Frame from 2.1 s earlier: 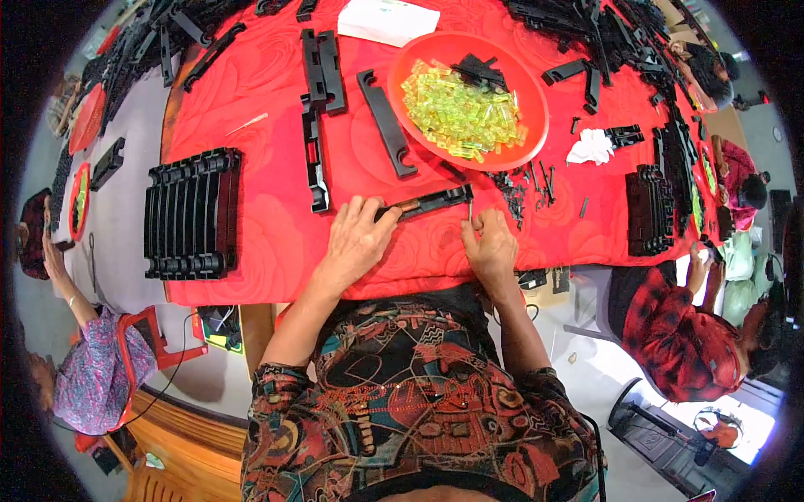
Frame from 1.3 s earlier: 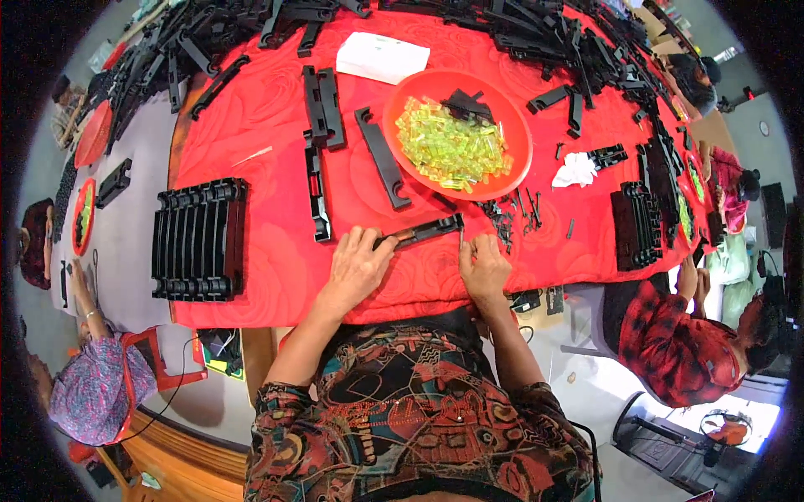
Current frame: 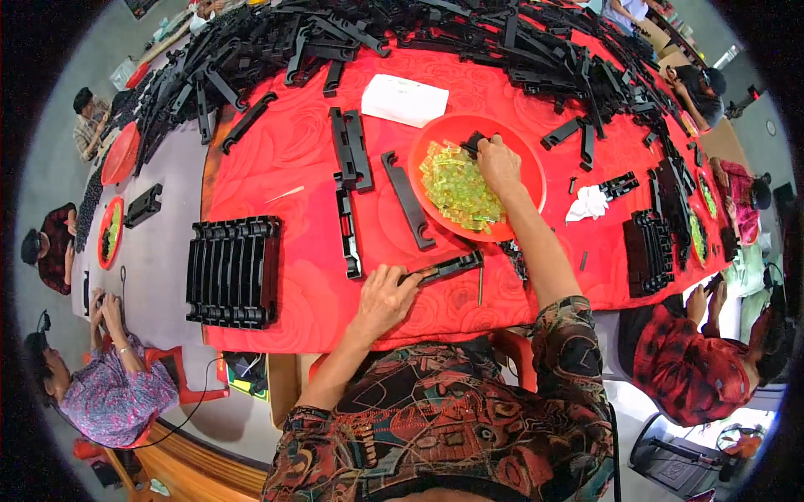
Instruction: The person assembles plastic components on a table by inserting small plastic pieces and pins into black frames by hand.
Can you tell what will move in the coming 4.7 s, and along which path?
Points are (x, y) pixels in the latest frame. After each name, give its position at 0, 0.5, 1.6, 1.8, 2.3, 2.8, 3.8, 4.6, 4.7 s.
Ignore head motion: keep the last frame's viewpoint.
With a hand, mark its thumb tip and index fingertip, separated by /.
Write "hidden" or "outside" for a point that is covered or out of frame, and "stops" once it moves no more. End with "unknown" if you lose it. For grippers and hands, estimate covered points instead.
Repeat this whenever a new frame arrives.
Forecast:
small flat black plastic strip: hidden hidden hidden (485, 142) (509, 216) (438, 293) (429, 310) (429, 283) (429, 284)
left hand: (413, 290)/(417, 275) (413, 290)/(417, 274) (411, 287)/(416, 272) (412, 287)/(416, 272) (414, 297)/(418, 283) (435, 302)/(431, 291) (418, 315)/(417, 314) (408, 302)/(415, 287) (407, 302)/(415, 287)
right hand: (479, 152)/(483, 145) (478, 150)/(481, 143) (482, 144)/(482, 139) (488, 141)/(491, 135) (511, 210)/(511, 212) (446, 294)/(447, 290) (442, 308)/(445, 310) (441, 279)/(451, 283) (441, 279)/(451, 283)

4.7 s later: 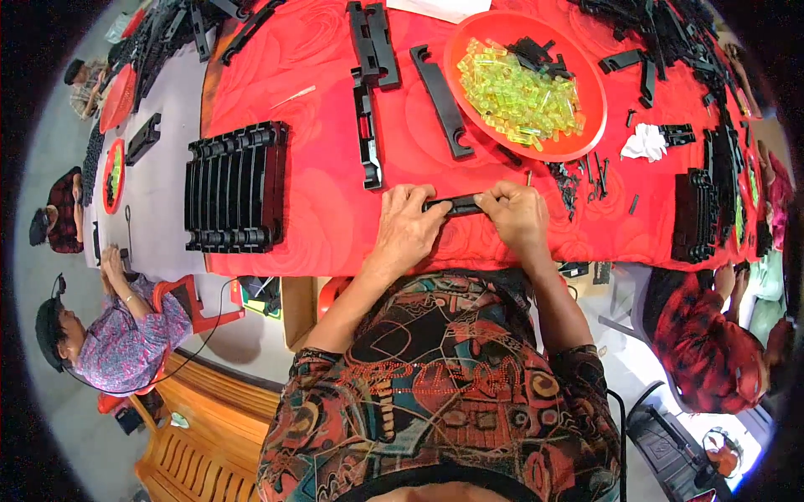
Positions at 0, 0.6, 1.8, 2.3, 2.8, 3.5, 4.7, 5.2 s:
small flat black plastic strip: (462, 201) (460, 199) (497, 192) (500, 193) (501, 193) (466, 198) stops
right hand: (477, 196)/(487, 203) (473, 194)/(492, 201) (510, 190)/(517, 200) (514, 190)/(524, 205) (517, 191)/(523, 207) (477, 196)/(492, 203) stops

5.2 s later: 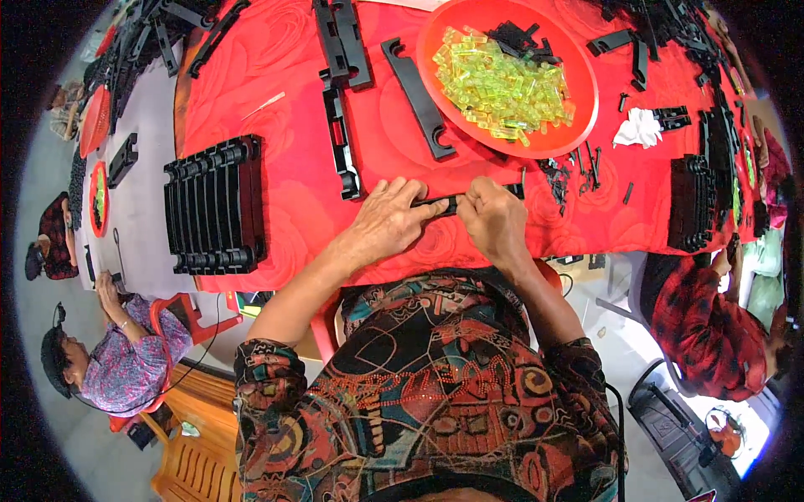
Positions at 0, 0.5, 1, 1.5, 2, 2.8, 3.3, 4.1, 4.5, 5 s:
thin metal rod tool: (524, 191) (524, 191) (524, 191) (524, 191) (524, 191) (524, 191) (532, 201) (535, 212) (522, 215) (533, 215)
left hand: (415, 221)/(443, 204) (416, 221)/(442, 203) (416, 220)/(439, 204) (421, 219)/(437, 208) (422, 215)/(440, 200) (425, 217)/(444, 199) (429, 214)/(448, 197) (442, 211)/(467, 194) stops
right hand: (463, 199)/(477, 201) (465, 196)/(479, 199) (463, 198)/(477, 196) (461, 196)/(476, 196) (505, 183)/(509, 190) (457, 223)/(462, 199) (518, 203)/(527, 199) (525, 205)/(526, 193) (512, 205)/(514, 196) (518, 193)/(519, 180)

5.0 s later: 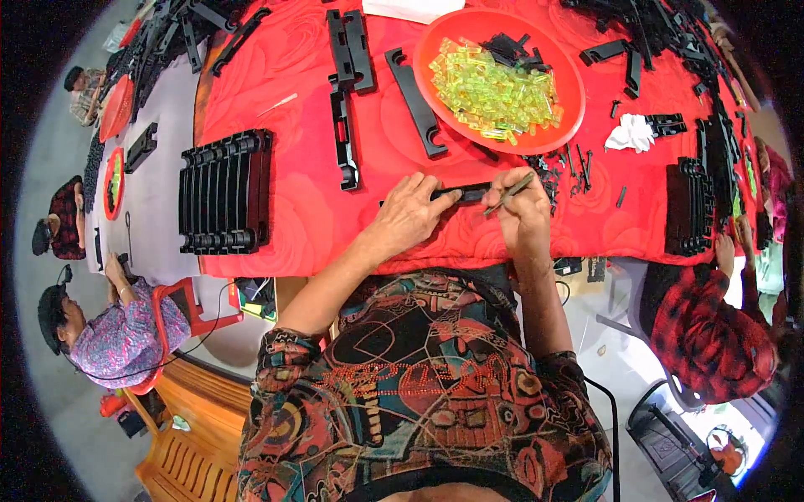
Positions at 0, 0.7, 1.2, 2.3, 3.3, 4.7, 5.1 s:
thin metal rod tool: (509, 195) (502, 185) (495, 182) (476, 193) (471, 192) hidden hidden
right hand: (506, 189)/(507, 177) (536, 154)/(498, 164) (525, 156)/(487, 156) (523, 157)/(487, 162) (495, 150)/(467, 165) (511, 159)/(488, 167) (513, 163)/(489, 173)

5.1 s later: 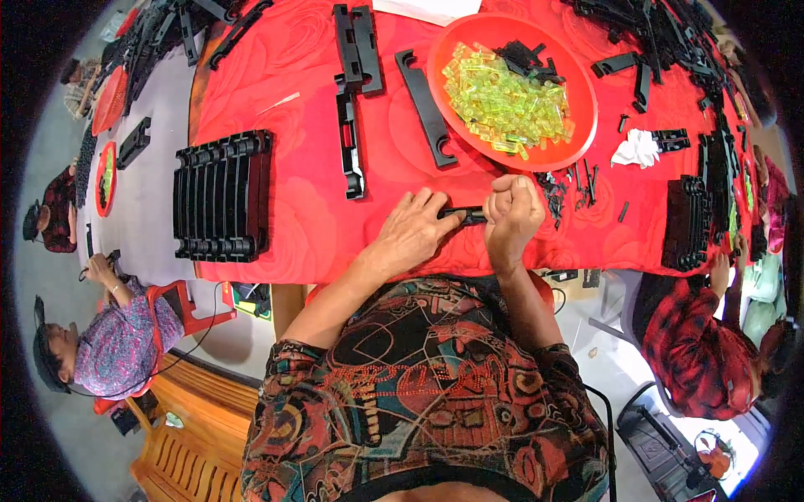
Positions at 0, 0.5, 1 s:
right hand: (522, 177)/(498, 186) (513, 176)/(488, 188) (569, 208)/(550, 217)

